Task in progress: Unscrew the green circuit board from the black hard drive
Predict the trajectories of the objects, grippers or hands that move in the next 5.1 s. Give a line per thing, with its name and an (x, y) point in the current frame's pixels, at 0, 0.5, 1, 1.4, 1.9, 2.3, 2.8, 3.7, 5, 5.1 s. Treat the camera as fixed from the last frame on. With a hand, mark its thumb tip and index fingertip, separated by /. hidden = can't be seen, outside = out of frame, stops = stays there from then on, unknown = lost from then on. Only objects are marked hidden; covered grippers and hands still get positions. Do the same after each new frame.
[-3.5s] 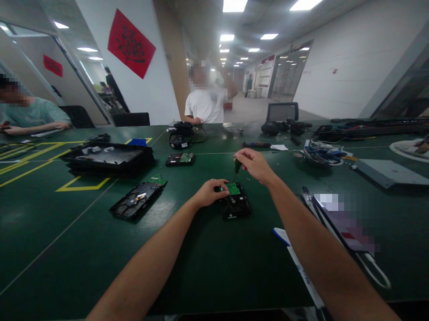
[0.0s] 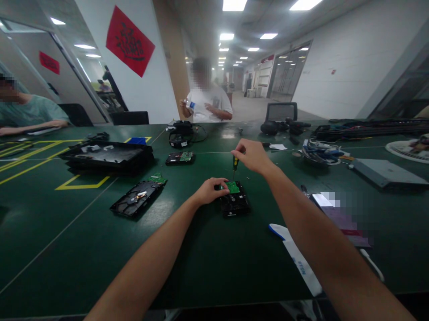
small black and yellow screwdriver: (236, 164) (237, 161) (242, 166) (241, 167) (243, 166) stops
right hand: (233, 151)/(238, 153) (235, 159)/(238, 153) (241, 168)/(245, 158) (240, 170)/(244, 157) (241, 171)/(247, 158) (242, 172)/(247, 157) (241, 173)/(246, 157) (241, 172)/(247, 157) (243, 172)/(251, 156) (243, 172)/(251, 156)

